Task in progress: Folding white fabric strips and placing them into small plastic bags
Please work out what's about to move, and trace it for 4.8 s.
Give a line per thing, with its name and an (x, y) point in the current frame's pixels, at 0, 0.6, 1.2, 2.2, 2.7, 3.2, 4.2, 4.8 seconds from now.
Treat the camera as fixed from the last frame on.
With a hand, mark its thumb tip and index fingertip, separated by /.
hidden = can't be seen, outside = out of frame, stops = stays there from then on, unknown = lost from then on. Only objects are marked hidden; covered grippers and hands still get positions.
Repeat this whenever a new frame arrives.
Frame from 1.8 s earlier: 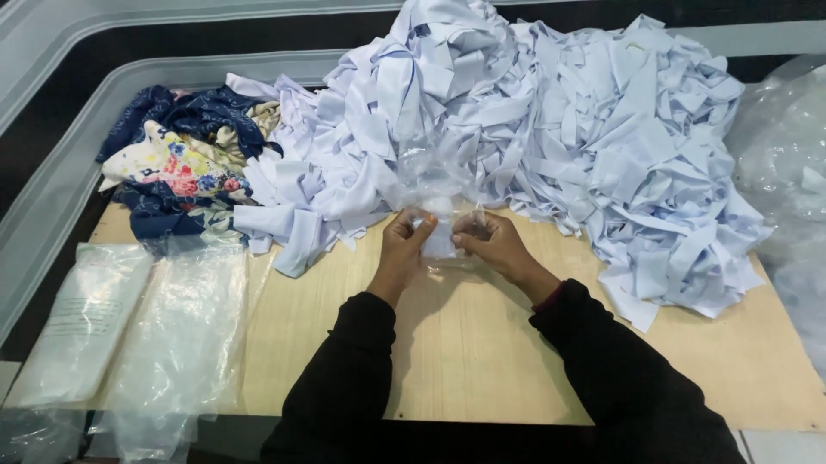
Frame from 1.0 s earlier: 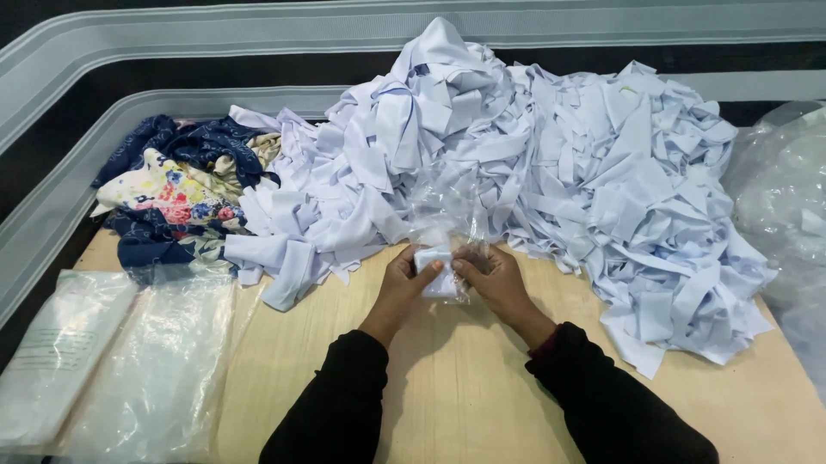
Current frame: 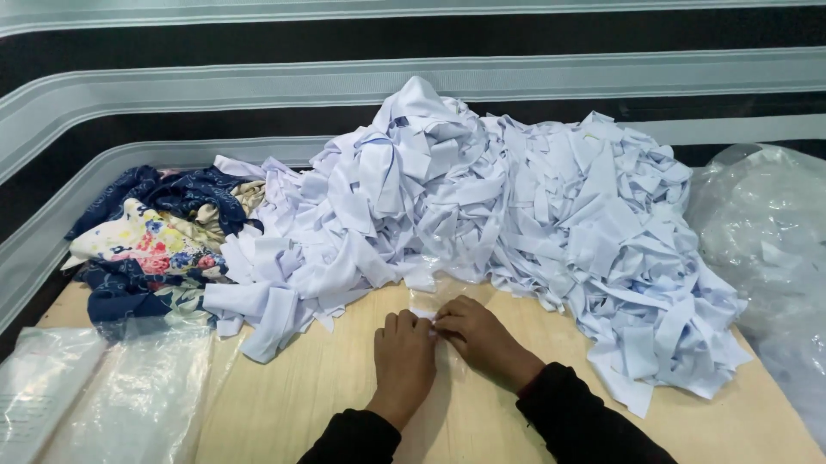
small clear plastic bag: (443, 299) (423, 332) (385, 330) stops
folded white fabric square: (423, 316) (391, 325) (361, 325) stops
white fabric strip: hidden hidden hidden hidden (311, 275) (288, 257) (469, 306) (472, 309)
left hand: (429, 334)/(426, 335) (362, 348)/(388, 342) (293, 252)/(293, 249) (326, 274)/(312, 266) (307, 285)/(308, 279) (302, 265)/(285, 250) (455, 294)/(463, 314) (426, 313)/(422, 313)
right hand: (437, 332)/(431, 329) (423, 346)/(412, 333) (359, 253)/(355, 249) (324, 222)/(325, 219) (312, 261)/(313, 261) (295, 241)/(297, 238) (461, 331)/(470, 310) (535, 305)/(526, 290)

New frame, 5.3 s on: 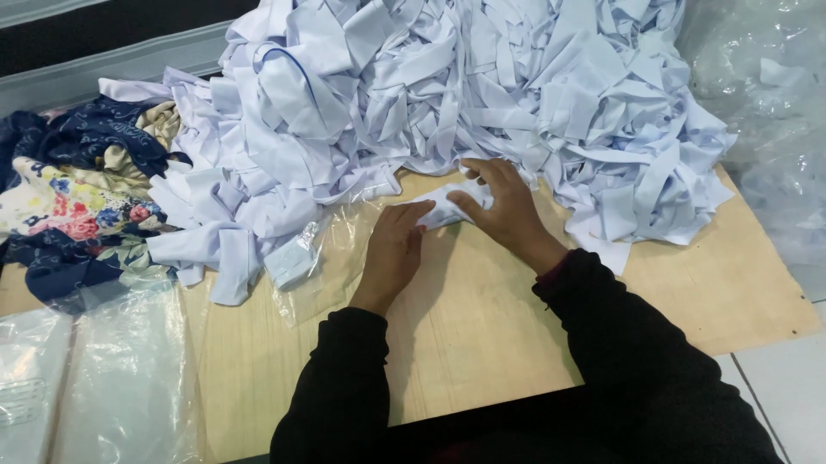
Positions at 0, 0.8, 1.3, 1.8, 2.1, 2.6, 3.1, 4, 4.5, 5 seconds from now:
white fabric strip: (441, 205) (429, 208) (404, 225) (399, 226) (402, 228) (414, 233) (419, 230) (412, 236) (424, 230) (416, 218)
left hand: (418, 227)/(432, 204) (369, 215)/(372, 203) (323, 244)/(321, 233) (320, 236)/(324, 234) (322, 236)/(330, 240) (319, 246)/(324, 249) (317, 264)/(311, 260) (326, 261)/(312, 238) (379, 264)/(383, 262) (368, 238)/(364, 233)
right hand: (451, 194)/(463, 163) (472, 193)/(465, 184) (498, 188)/(489, 188) (480, 206)/(480, 206) (491, 215)/(495, 223) (499, 192)/(495, 186) (509, 178)/(506, 177) (507, 195)/(506, 190) (503, 213)/(506, 209) (493, 184)/(497, 178)

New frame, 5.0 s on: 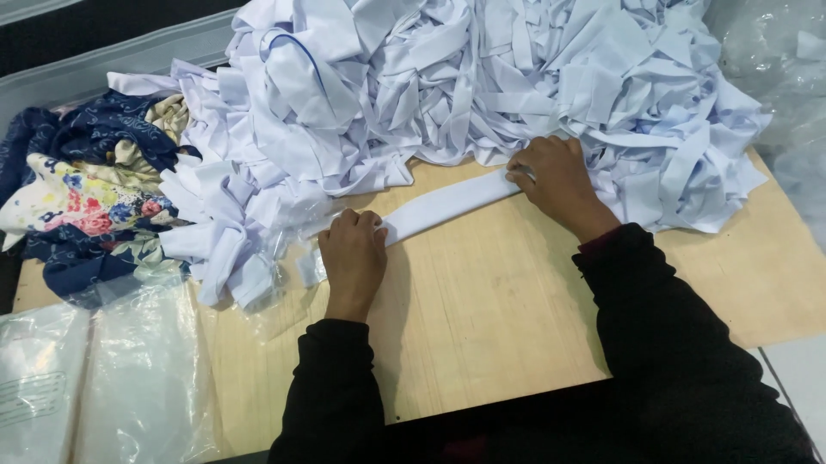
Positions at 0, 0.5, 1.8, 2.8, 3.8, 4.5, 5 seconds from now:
white fabric strip: (430, 210) (409, 222) (455, 207) (461, 211) (448, 229) (436, 192) (421, 237)
left hand: (381, 231)/(377, 226) (290, 240)/(295, 235) (415, 226)/(426, 227) (442, 232)/(427, 215) (417, 267)/(404, 253) (388, 222)/(388, 214) (376, 203)/(394, 194)
right hand: (509, 174)/(513, 168) (510, 166)/(512, 162) (391, 247)/(384, 241) (504, 180)/(505, 179) (483, 192)/(488, 175) (482, 174)/(475, 167) (446, 284)/(446, 290)

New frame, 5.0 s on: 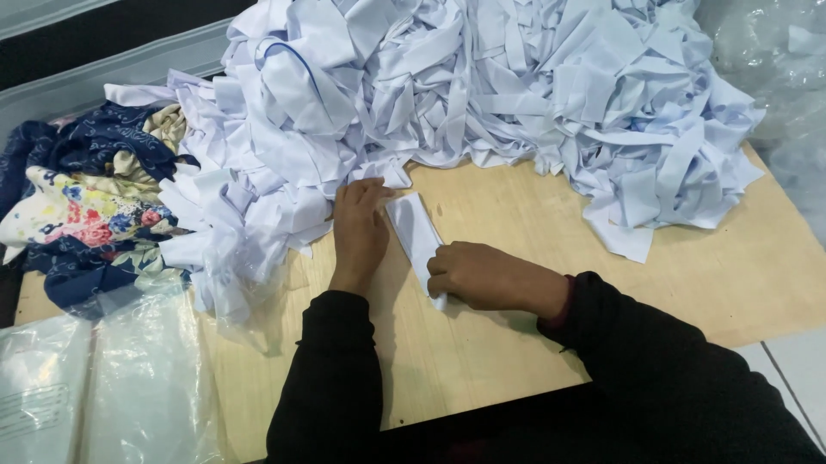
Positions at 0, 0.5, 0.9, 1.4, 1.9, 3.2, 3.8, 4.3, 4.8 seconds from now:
white fabric strip: (418, 240) (412, 236) (410, 232) (413, 236) (404, 224) (377, 215) (391, 222) (383, 219) (402, 202)
left hand: (372, 207)/(391, 198) (417, 238)/(409, 220) (402, 233)/(398, 230) (402, 239)/(411, 231) (395, 235)/(406, 229) (384, 213)/(380, 201) (355, 201)/(398, 204) (379, 217)/(371, 197) (340, 245)/(311, 232)
right hand: (445, 286)/(445, 292) (409, 239)/(399, 193) (433, 257)/(427, 240) (436, 280)/(431, 262) (423, 248)/(426, 242) (391, 214)/(392, 191) (402, 210)/(392, 198) (401, 204)/(392, 186) (413, 193)/(411, 186)

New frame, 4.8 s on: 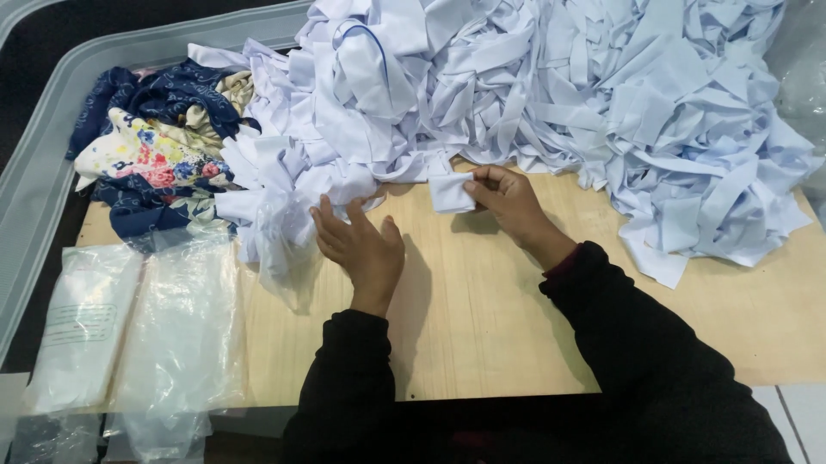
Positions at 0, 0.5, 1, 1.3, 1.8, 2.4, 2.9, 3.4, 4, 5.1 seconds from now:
small clear plastic bag: (287, 255) (289, 253) (430, 227) (426, 234) (433, 233) (430, 236) (441, 231) (437, 230) (435, 229) (441, 236)
folded white fabric square: (272, 255) (274, 252) (389, 219) (413, 218) stops
white fabric strip: (452, 192) (485, 160) (514, 144) (534, 158) (546, 203) (513, 216) (516, 230) (518, 220) (503, 232) (500, 243)
left hand: (387, 222)/(363, 205) (387, 231)/(357, 207) (520, 256)/(528, 233) (503, 235)/(514, 214) (512, 236)/(492, 240) (487, 222)/(487, 222) (505, 233)/(501, 228) (495, 223)/(493, 218) (492, 252)/(493, 226) (517, 287)/(494, 242)
right hand: (465, 185)/(463, 179) (502, 154)/(501, 148) (532, 137)/(531, 134) (550, 142)/(550, 141) (547, 187)/(550, 191) (517, 201)/(520, 207) (521, 220)/(525, 210) (509, 216)/(510, 203) (513, 230)/(505, 216) (504, 236)/(504, 231)

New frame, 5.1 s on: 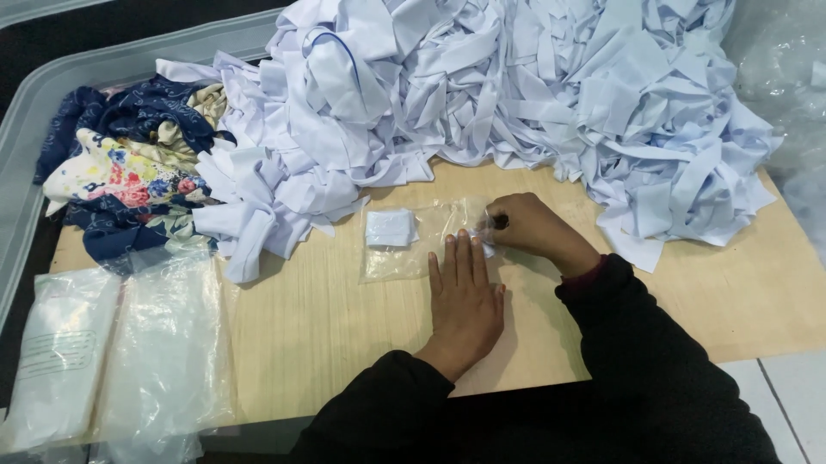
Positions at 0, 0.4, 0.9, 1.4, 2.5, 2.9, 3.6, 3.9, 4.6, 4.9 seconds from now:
small clear plastic bag: (423, 240) (427, 242) (422, 240) (418, 238) (413, 239) (412, 238) (402, 238) (399, 239) (395, 244) (393, 244)
folded white fabric square: (388, 228) (388, 228) (388, 228) (388, 228) (388, 228) (388, 228) (376, 225) (372, 225) (366, 229) (366, 229)
white fabric strip: (481, 242) (484, 239) (480, 246) (472, 250) (451, 252) (453, 250) (427, 252) (415, 255) (400, 251) (397, 253)
left hand: (501, 285)/(476, 241) (499, 285)/(477, 244) (492, 282)/(470, 247) (485, 284)/(466, 245) (477, 286)/(463, 240) (439, 272)/(448, 264) (460, 288)/(464, 255) (463, 296)/(463, 250) (446, 285)/(428, 244) (449, 285)/(427, 242)
right hand: (486, 235)/(486, 230) (497, 226)/(493, 226) (486, 240)/(487, 234) (481, 252)/(481, 241) (485, 247)/(480, 246) (470, 256)/(479, 246) (450, 252)/(448, 243) (461, 260)/(447, 253) (447, 252)/(454, 253) (444, 260)/(443, 255)

